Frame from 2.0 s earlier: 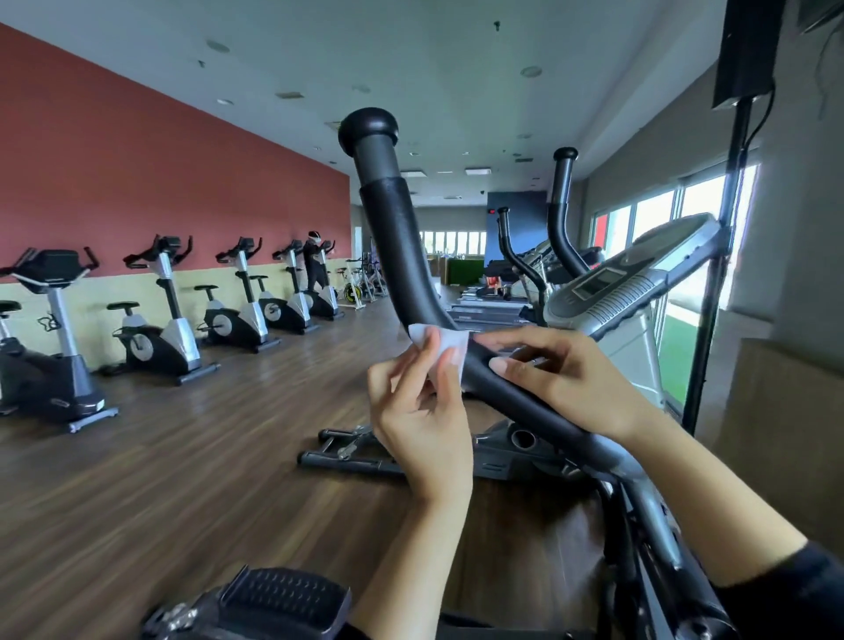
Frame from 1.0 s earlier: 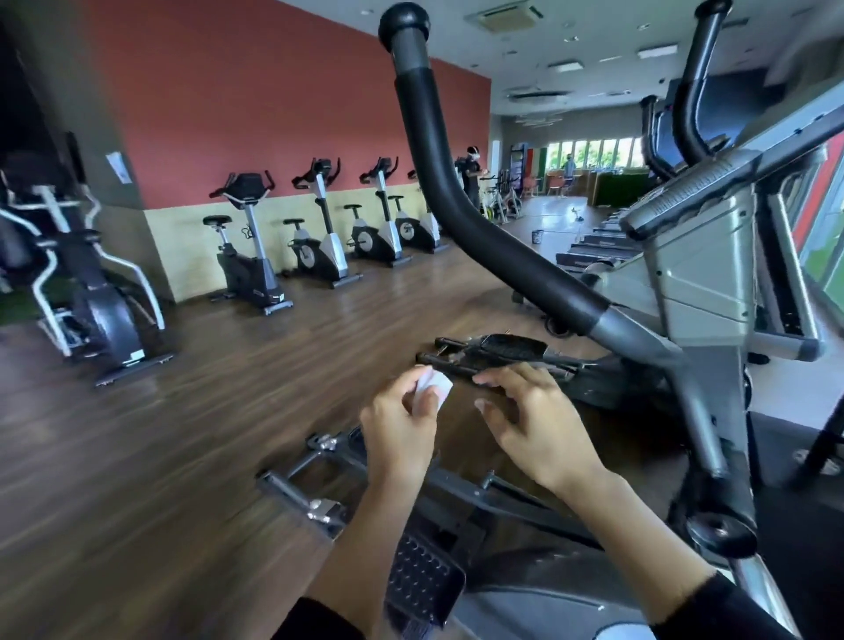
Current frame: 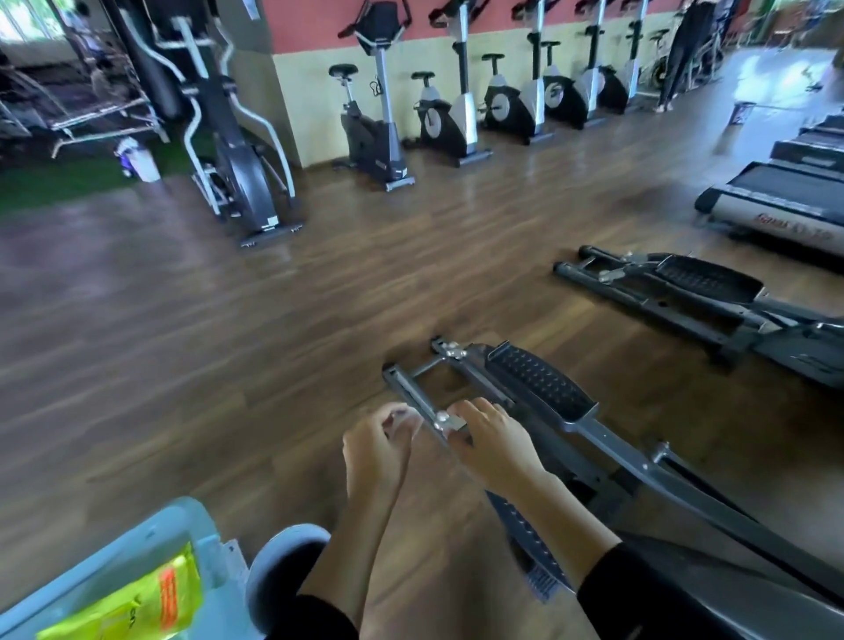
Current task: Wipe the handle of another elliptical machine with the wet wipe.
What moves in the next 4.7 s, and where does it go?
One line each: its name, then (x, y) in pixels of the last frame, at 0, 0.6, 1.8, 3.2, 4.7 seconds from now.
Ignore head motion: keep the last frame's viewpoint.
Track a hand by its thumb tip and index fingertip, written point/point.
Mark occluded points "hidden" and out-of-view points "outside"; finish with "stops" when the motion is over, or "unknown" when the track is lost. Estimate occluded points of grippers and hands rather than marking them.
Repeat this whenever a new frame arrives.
white wet wipe: (404, 421) (347, 270) (320, 159) (522, 147) outside
left hand: (417, 415)/(413, 417) (349, 268)/(350, 267) (322, 159)/(322, 157) (523, 146)/(527, 146) outside
right hand: (452, 423)/(448, 406) (379, 265)/(378, 260) (340, 167)/(345, 169) (515, 155)/(523, 160) (843, 225)/outside

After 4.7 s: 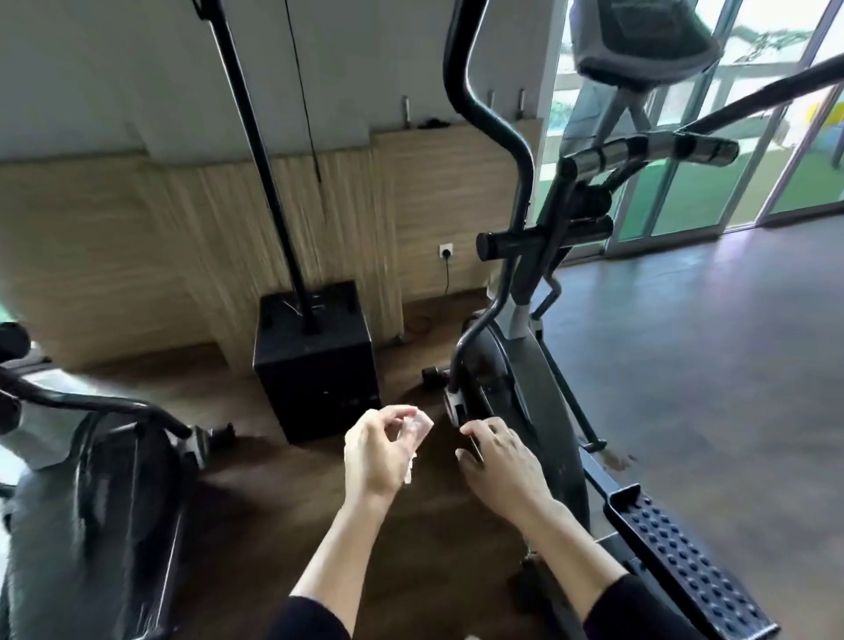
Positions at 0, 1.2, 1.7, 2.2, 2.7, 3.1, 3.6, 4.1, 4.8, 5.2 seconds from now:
white wet wipe: (414, 429) outside outside outside outside outside outside outside outside outside
left hand: (421, 420)/(418, 414) outside outside outside outside outside outside outside outside outside
right hand: (457, 446)/(459, 424) outside outside outside outside outside outside outside outside outside

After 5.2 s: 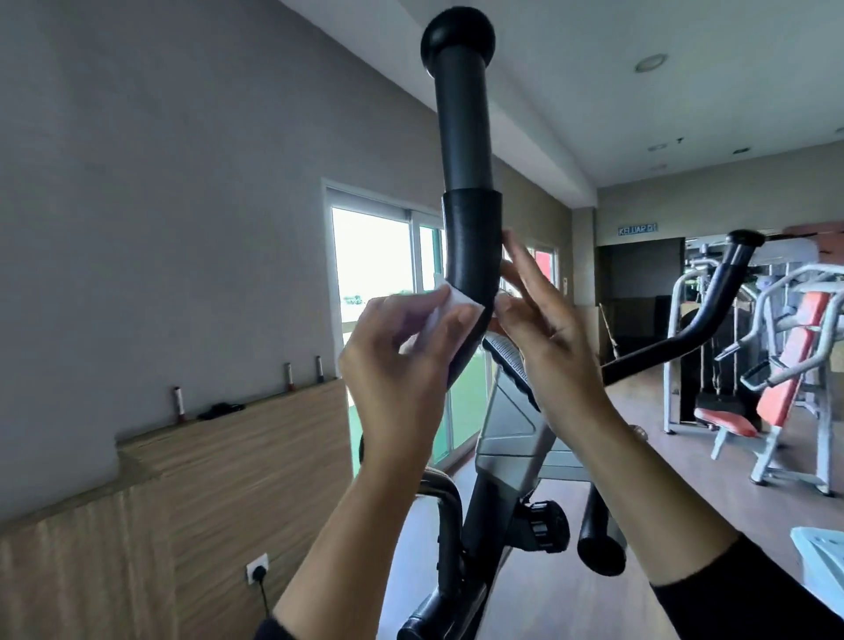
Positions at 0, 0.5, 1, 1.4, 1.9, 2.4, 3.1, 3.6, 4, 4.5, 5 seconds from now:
white wet wipe: (455, 307) (464, 296) (457, 349) (480, 244) (487, 244) (446, 338) (436, 333) (418, 356) (429, 360) (410, 386) (397, 380)
left hand: (467, 303)/(451, 292) (478, 296)/(461, 289) (485, 337)/(458, 331) (494, 233)/(473, 229) (496, 237)/(485, 217) (447, 345)/(438, 320) (436, 333)/(442, 316) (429, 360)/(421, 347) (443, 374)/(429, 354) (433, 399)/(408, 380) (399, 383)/(398, 358)
right hand: (494, 293)/(507, 231) (493, 297)/(511, 236) (489, 312)/(491, 251) (489, 303)/(490, 246) (485, 303)/(501, 243) (486, 315)/(506, 253) (450, 357)/(494, 286) (464, 353)/(496, 288) (474, 351)/(503, 285) (463, 356)/(495, 290) (434, 378)/(485, 309)

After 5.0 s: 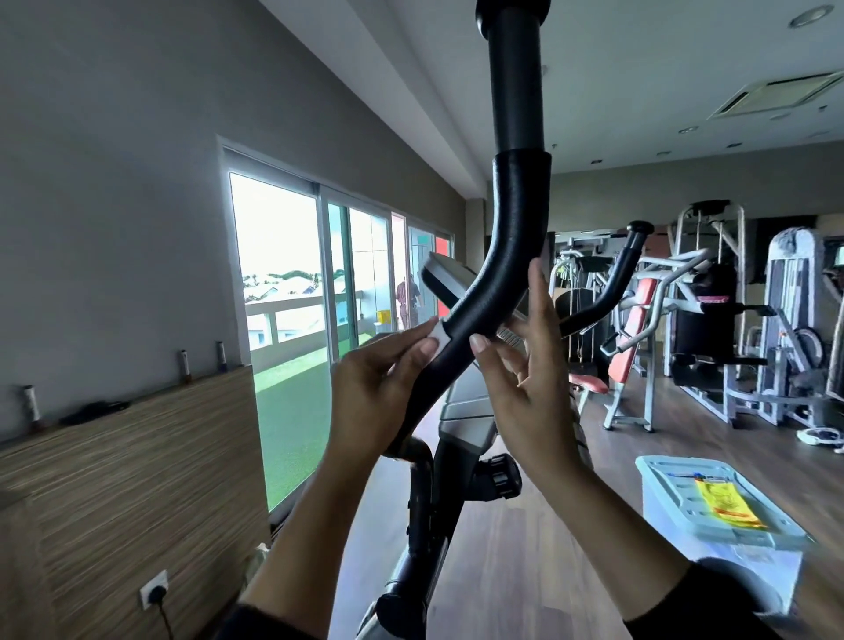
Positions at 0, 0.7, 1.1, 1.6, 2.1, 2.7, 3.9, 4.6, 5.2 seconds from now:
white wet wipe: (435, 339) (446, 323) (424, 354) (408, 380) (408, 406) (406, 399) (415, 423) (400, 439) (380, 402)
left hand: (434, 342)/(439, 316) (446, 327)/(451, 305) (420, 360)/(424, 331) (424, 388)/(413, 358) (416, 415)/(402, 390) (418, 404)/(405, 388) (428, 416)/(414, 411) (417, 433)/(404, 428) (374, 403)/(387, 377)
right hand: (478, 333)/(533, 266) (469, 342)/(527, 276) (451, 359)/(516, 301) (447, 362)/(507, 306) (461, 359)/(517, 302) (464, 364)/(528, 302) (463, 363)/(517, 304) (453, 374)/(516, 309) (431, 380)/(508, 313)

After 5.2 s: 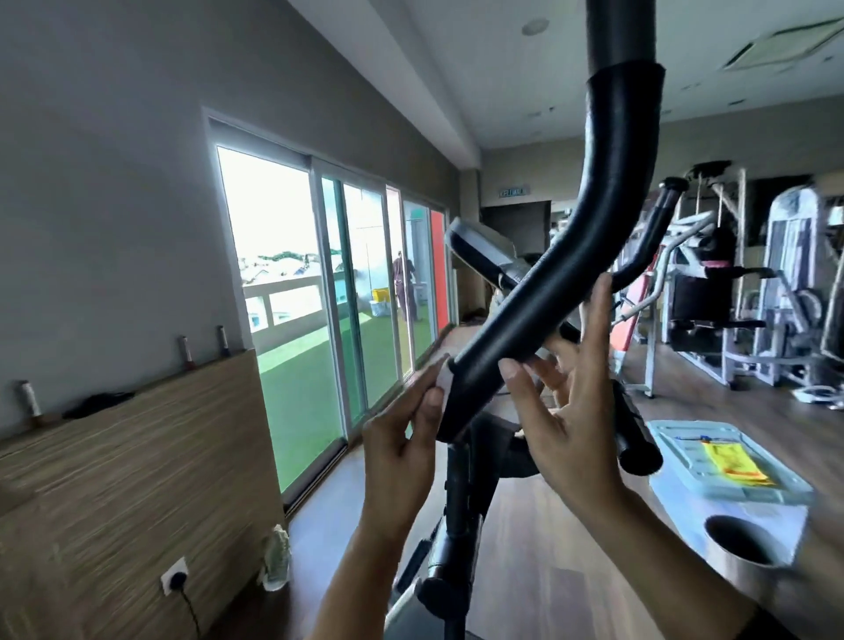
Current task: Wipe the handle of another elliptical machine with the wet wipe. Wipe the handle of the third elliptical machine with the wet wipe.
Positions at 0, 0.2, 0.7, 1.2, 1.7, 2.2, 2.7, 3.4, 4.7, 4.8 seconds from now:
white wet wipe: (442, 383) (460, 365) (435, 401) (434, 419) (446, 405) (470, 347) (485, 334) (474, 392) hidden hidden
left hand: (436, 385)/(446, 354) (448, 372)/(462, 338) (440, 410)/(435, 370) (443, 431)/(421, 393) (457, 421)/(430, 389) (466, 355)/(470, 320) (477, 346)/(483, 306) (463, 413)/(469, 382) unknown
right hand: (506, 356)/(604, 273) (492, 360)/(587, 283) (496, 368)/(553, 303) (492, 373)/(547, 302) (494, 368)/(543, 297) (542, 321)/(594, 249) (569, 293)/(625, 218) (559, 435)/(567, 388) unknown

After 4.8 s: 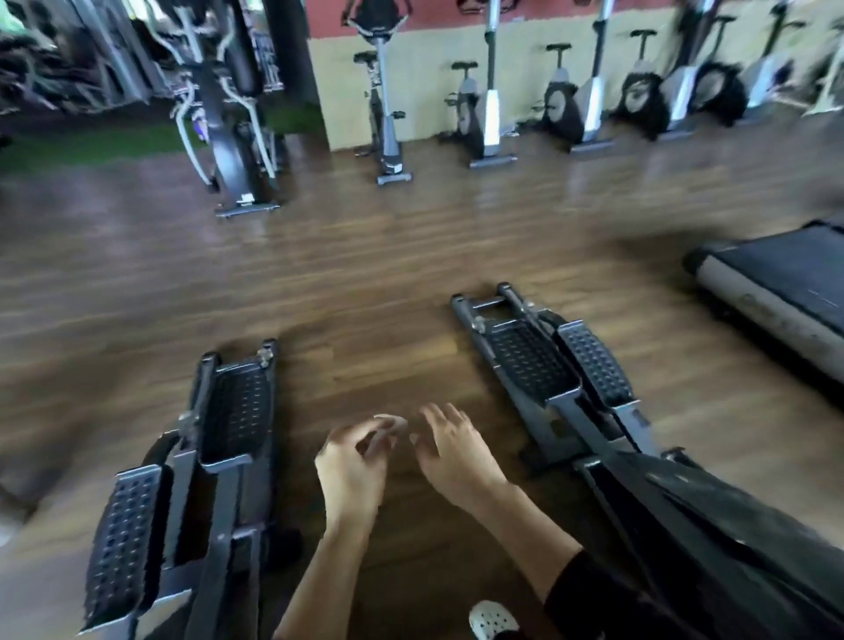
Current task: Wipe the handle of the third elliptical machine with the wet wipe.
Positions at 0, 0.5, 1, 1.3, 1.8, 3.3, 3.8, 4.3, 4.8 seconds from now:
white wet wipe: (386, 425) (577, 451) (836, 373) outside outside outside outside outside outside
left hand: (393, 436)/(404, 426) (574, 461)/(585, 451) outside outside outside outside outside outside outside
right hand: (415, 433)/(415, 410) (601, 480)/(602, 451) outside outside outside outside outside outside outside

